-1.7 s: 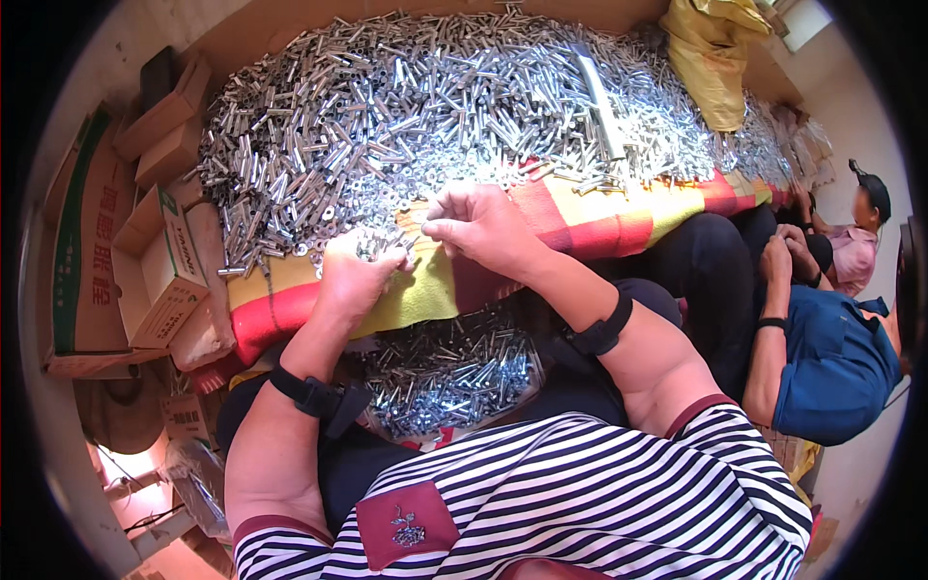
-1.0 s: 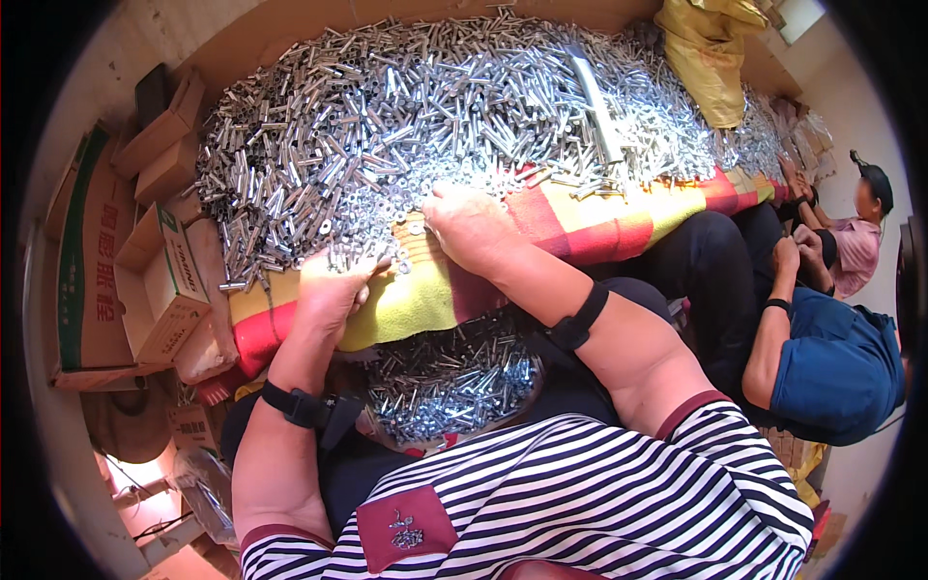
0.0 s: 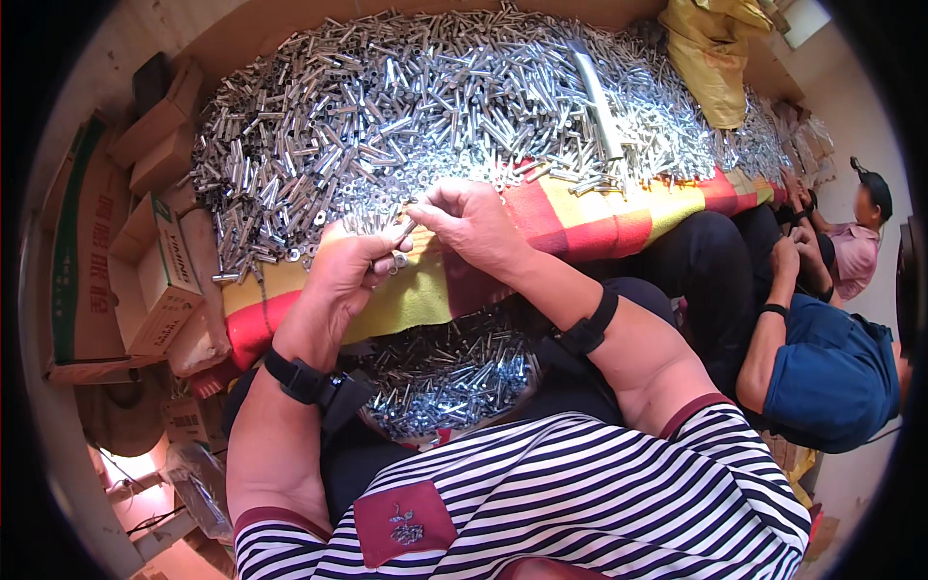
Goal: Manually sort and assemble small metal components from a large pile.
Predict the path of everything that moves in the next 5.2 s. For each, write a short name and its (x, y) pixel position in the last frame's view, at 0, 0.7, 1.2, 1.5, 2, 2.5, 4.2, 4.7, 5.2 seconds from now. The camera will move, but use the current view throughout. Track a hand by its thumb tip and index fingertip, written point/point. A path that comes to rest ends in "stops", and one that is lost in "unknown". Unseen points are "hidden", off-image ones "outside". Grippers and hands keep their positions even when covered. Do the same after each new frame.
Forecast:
bunch of silver anchor bolts: (365, 226) (382, 284) (359, 238) (360, 243) (333, 257) (337, 248) (348, 222) (351, 221) (378, 224)
silver sleeve anchor bolt: (405, 231) (427, 333) hidden hidden hidden hidden hidden hidden hidden
silver sleeve anchor bolt: hidden hidden hidden (387, 242) (372, 243) (378, 236) (391, 221) (393, 226) (429, 223)
left hand: (402, 236)/(403, 229) (404, 299)/(409, 281) (388, 241)/(385, 239) (385, 251)/(378, 243) (371, 259)/(368, 252) (372, 246)/(359, 240) (387, 226)/(384, 219) (387, 227)/(388, 224) (418, 233)/(413, 230)
right hand: (415, 213)/(426, 222) (430, 214)/(434, 212) (425, 215)/(426, 207) (416, 221)/(424, 220) (386, 222)/(391, 230) (395, 218)/(404, 217) (409, 208)/(409, 210) (413, 210)/(409, 201) (424, 169)/(419, 188)

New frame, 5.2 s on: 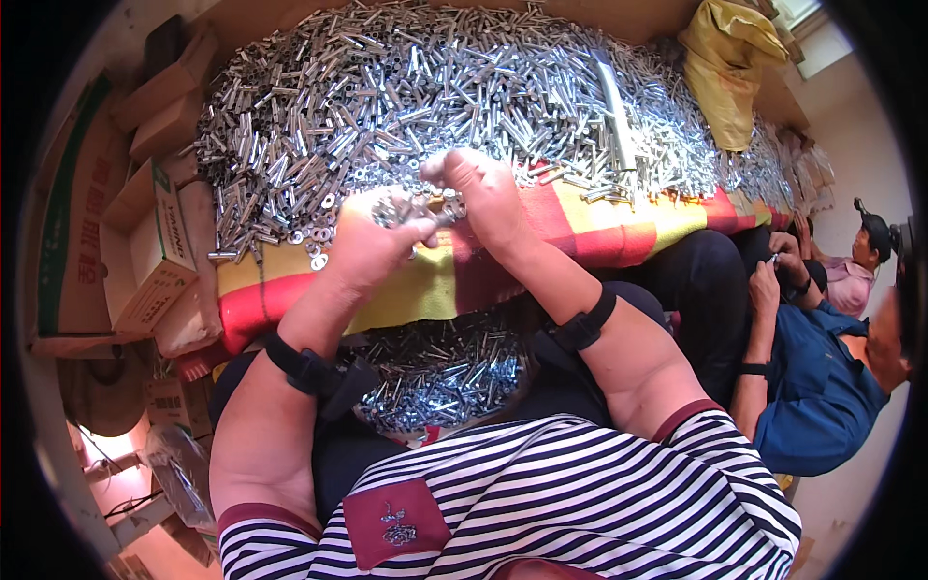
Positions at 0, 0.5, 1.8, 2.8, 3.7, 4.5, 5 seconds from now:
bunch of silver anchor bolts: (392, 212) (384, 253) (348, 221) (384, 214) (376, 208) (356, 226) (361, 228)
silver sleeve anchor bolt: (444, 216) (423, 290) hidden hidden hidden hidden hidden
silver sleeve anchor bolt: hidden hidden (393, 211) (423, 215) (427, 208) hidden hidden
left hand: (432, 225)/(428, 221) (401, 262)/(406, 254) (390, 228)/(388, 225) (419, 220)/(423, 220) (420, 214)/(415, 212) (394, 239)/(392, 240) (394, 238)/(391, 236)
right hand: (444, 161)/(435, 179) (445, 204)/(449, 195) (418, 193)/(416, 196) (442, 202)/(434, 189) (429, 167)/(426, 184) (437, 200)/(443, 194) (425, 213)/(429, 207)

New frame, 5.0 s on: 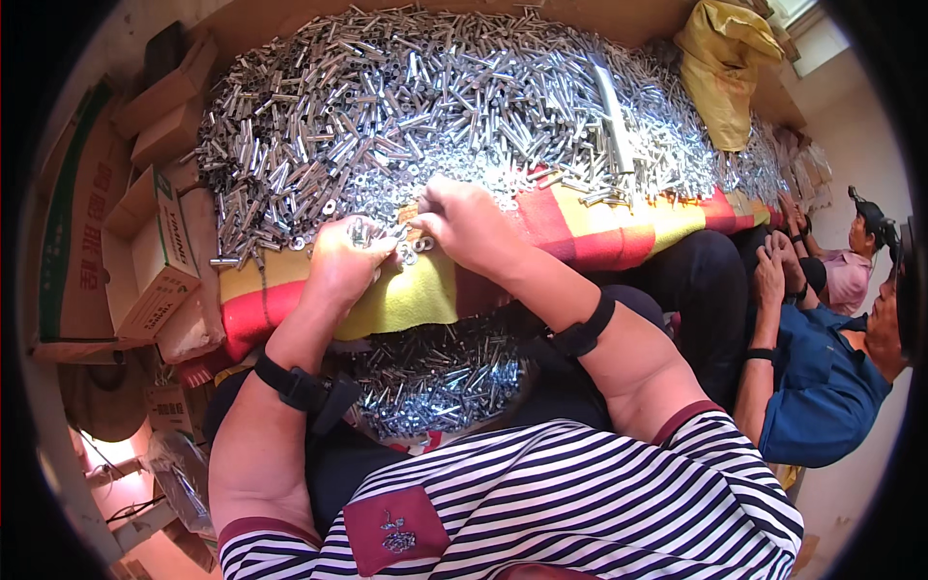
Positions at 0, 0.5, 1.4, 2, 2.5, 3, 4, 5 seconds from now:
bunch of silver anchor bolts: (362, 233) (340, 236) (369, 225) (355, 211) (362, 207) (411, 227) (345, 230) (400, 220)
silver sleeve anchor bolt: (396, 232) (383, 230) (405, 227) (395, 213) (401, 219) (460, 234) hidden hidden
left hand: (395, 243)/(392, 241) (379, 241)/(377, 236) (400, 230)/(404, 227) (389, 221)/(389, 216) (393, 229)/(400, 219) (440, 233)/(438, 232) (370, 233)/(371, 236) (433, 227)/(432, 224)
right hand: (426, 218)/(430, 212) (398, 210)/(400, 211) (428, 217)/(416, 204) (413, 201)/(408, 198) (418, 202)/(422, 205) (484, 134)/(425, 150) (427, 243)/(429, 235) (463, 202)/(458, 200)

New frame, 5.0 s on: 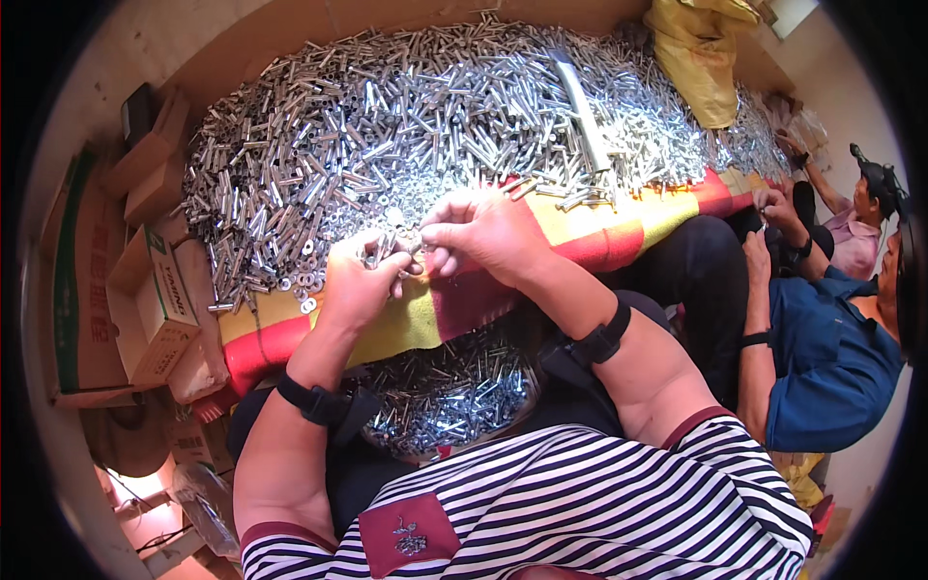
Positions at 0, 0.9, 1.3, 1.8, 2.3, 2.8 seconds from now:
bunch of silver anchor bolts: (374, 252) (359, 255) (359, 254) (351, 252) (391, 261) (353, 282)
silver sleeve anchor bolt: (409, 246) (393, 253) (397, 254) (382, 250) (433, 267) hidden
left hand: (406, 255)/(405, 252) (390, 256)/(390, 256) (392, 257)/(394, 254) (375, 259)/(379, 253) (414, 266)/(412, 265) (374, 295)/(383, 286)
right hand: (429, 228)/(426, 226) (438, 232)/(445, 233) (417, 238)/(405, 229) (399, 235)/(388, 226) (431, 165)/(394, 180) (414, 250)/(414, 239)

